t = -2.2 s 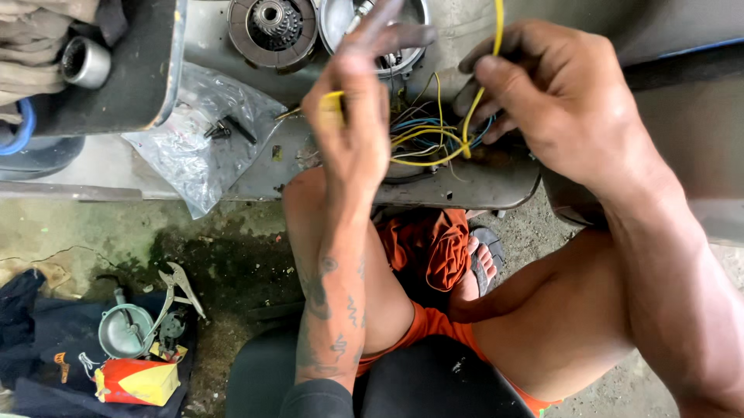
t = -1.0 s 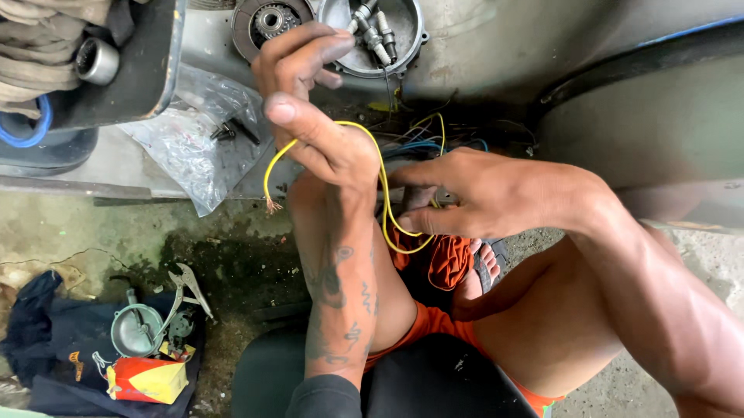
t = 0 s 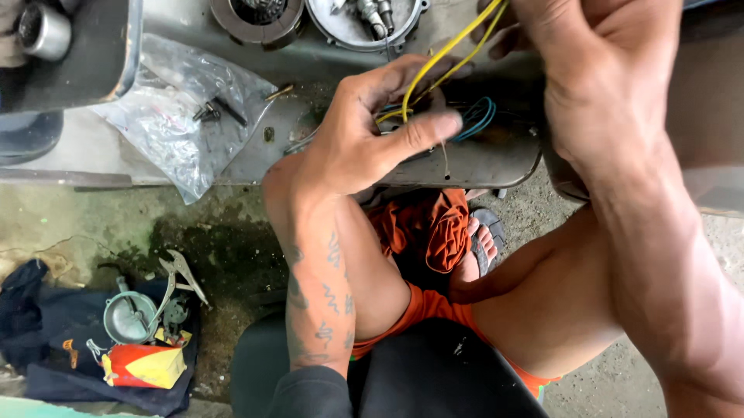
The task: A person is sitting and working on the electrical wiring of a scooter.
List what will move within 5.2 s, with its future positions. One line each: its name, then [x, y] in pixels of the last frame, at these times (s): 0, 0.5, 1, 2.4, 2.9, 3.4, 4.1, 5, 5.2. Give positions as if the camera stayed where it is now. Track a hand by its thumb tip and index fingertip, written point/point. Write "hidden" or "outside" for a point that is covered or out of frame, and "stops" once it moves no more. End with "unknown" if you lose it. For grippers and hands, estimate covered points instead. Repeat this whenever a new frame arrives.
wiring bundle with yellow, blue and white wires: [424, 87] [429, 100] [453, 70] [487, 74] [470, 94] [481, 103] [450, 112] [462, 116] [466, 121]
left hand: [452, 120]/[464, 78] [446, 130]/[453, 101] [433, 92]/[472, 49] [489, 111]/[501, 72] [496, 78]/[501, 64] [463, 41]/[478, 13] [411, 30]/[408, 4] [434, 43]/[425, 33] [450, 45]/[445, 31]
right hand: outside/[520, 37] outside/[571, 6] outside outside [487, 21]/[494, 6] [489, 42]/outside [494, 43]/[524, 39] [481, 35]/[465, 16] [477, 40]/outside

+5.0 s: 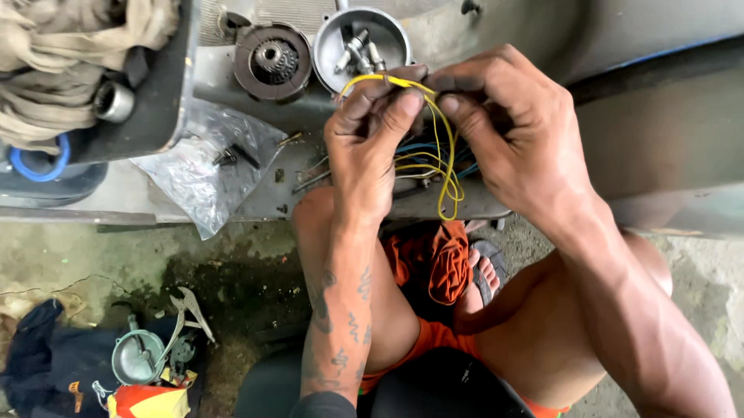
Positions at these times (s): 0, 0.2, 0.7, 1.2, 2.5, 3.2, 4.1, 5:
wiring bundle with yellow, blue and white wires: [439, 157] [441, 161] [452, 166] [439, 160] [434, 180] [414, 157] [388, 174] [412, 161]
left hand: [413, 102]/[405, 95] [424, 105]/[419, 95] [423, 103]/[424, 97] [305, 103]/[354, 89] [449, 157]/[465, 144] [391, 119]/[383, 78] [329, 129]/[301, 99] [364, 119]/[355, 73]
right hand: [448, 96]/[435, 83] [445, 100]/[444, 71] [518, 42]/[517, 84] [564, 10]/[522, 37] [459, 68]/[460, 79] [488, 53]/[485, 89] [457, 135]/[442, 103] [415, 134]/[403, 126]

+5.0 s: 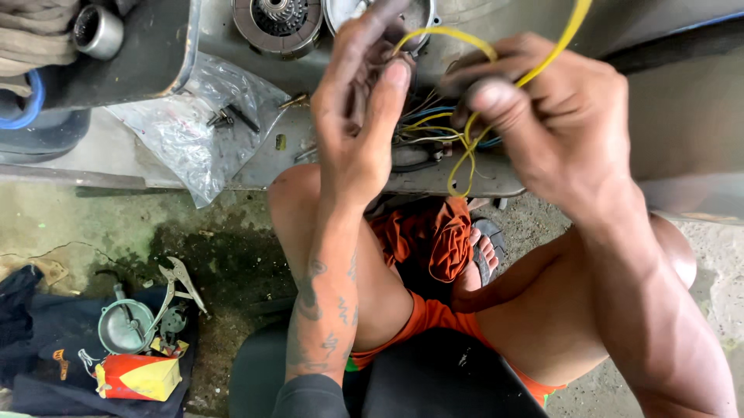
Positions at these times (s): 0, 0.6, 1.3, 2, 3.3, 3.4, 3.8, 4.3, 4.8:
wiring bundle with yellow, blue and white wires: [459, 128] [479, 134] [495, 138] [442, 104] [446, 104] [446, 101] [502, 96] [491, 99] [453, 105]
left hand: [403, 76]/[402, 17] [461, 148]/[483, 126] [470, 134]/[500, 117] [217, 57]/[226, 45] [405, 87]/[435, 24] [406, 86]/[425, 15] [447, 117]/[462, 108] [394, 82]/[420, 68] [250, 52]/[301, 66]
right hand: [475, 93]/[450, 86] [588, 38]/[525, 57] [529, 116]/[481, 141] outside/[590, 20] [460, 113]/[447, 74] [473, 93]/[463, 78] [549, 22]/[505, 65] [539, 51]/[492, 69] outside/[592, 23]

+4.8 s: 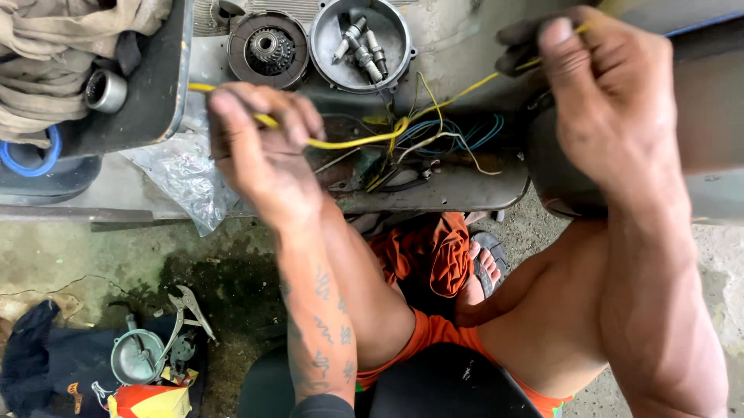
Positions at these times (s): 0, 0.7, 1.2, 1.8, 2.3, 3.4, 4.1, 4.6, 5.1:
wiring bundle with yellow, blue and white wires: [413, 134] [435, 100] [436, 111] [449, 141] [417, 123] [425, 130] [438, 106] [463, 96] [425, 112]
left hand: [230, 102]/[277, 110] [459, 115]/[481, 93] [318, 93]/[322, 64] [433, 126]/[463, 114] [372, 109]/[390, 97] [392, 108]/[415, 95] [413, 137]/[434, 98] [432, 128]/[448, 155] [397, 94]/[397, 51]
right hand: [546, 22]/[532, 55] [448, 119]/[434, 130] [507, 43]/[491, 54] [468, 91]/[459, 75] [424, 118]/[422, 108] [464, 66]/[465, 32] [459, 73]/[450, 63] [492, 50]/outside [476, 64]/[449, 49]

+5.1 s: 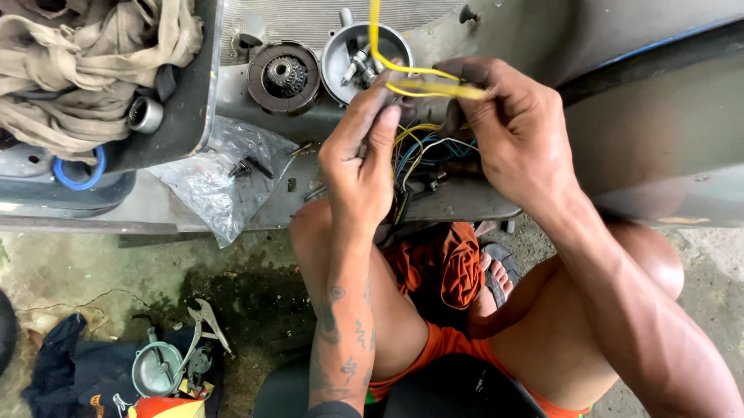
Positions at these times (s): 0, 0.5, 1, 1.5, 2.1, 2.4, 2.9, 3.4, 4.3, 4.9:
wiring bundle with yellow, blue and white wires: [421, 128] [397, 131] [422, 123] [408, 124] [413, 116] [412, 125] [407, 124] [453, 119] [415, 113] [419, 123]
left hand: [395, 113]/[393, 76] [383, 108]/[376, 102] [402, 126]/[408, 94] [401, 129]/[393, 102] [374, 153]/[382, 120] [363, 140]/[357, 116] [383, 111]/[372, 90] [455, 127]/[456, 104] [427, 114]/[423, 102] [401, 114]/[336, 61]
right hand: [464, 84]/[440, 72] [432, 122]/[413, 103] [463, 83]/[450, 79] [426, 121]/[416, 106] [465, 82]/[460, 92] [458, 92]/[454, 102] [438, 109]/[441, 66] [496, 78]/[485, 97] [500, 96]/[443, 105] [504, 82]/[481, 80]

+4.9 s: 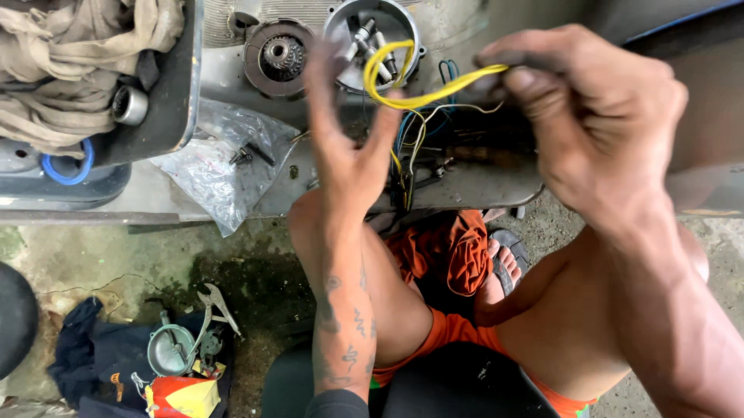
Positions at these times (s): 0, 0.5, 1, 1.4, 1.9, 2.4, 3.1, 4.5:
wiring bundle with yellow, blue and white wires: [418, 107] [398, 118] [389, 160] [410, 162] [387, 138] [387, 146] [360, 138] [399, 124]
left hand: [401, 96]/[329, 38] [337, 110]/[351, 106] [317, 112]/[340, 113] [369, 118]/[383, 117] [397, 144]/[410, 109] [400, 115]/[384, 160] [321, 100]/[336, 111] [429, 130]/[413, 133]
right hand: [514, 59]/[488, 57] [602, 175]/[587, 153] [451, 203]/[464, 205] [411, 204]/[426, 141] [465, 89]/[468, 114] [444, 156]/[436, 142] [532, 106]/[563, 133] [404, 122]/[412, 99]

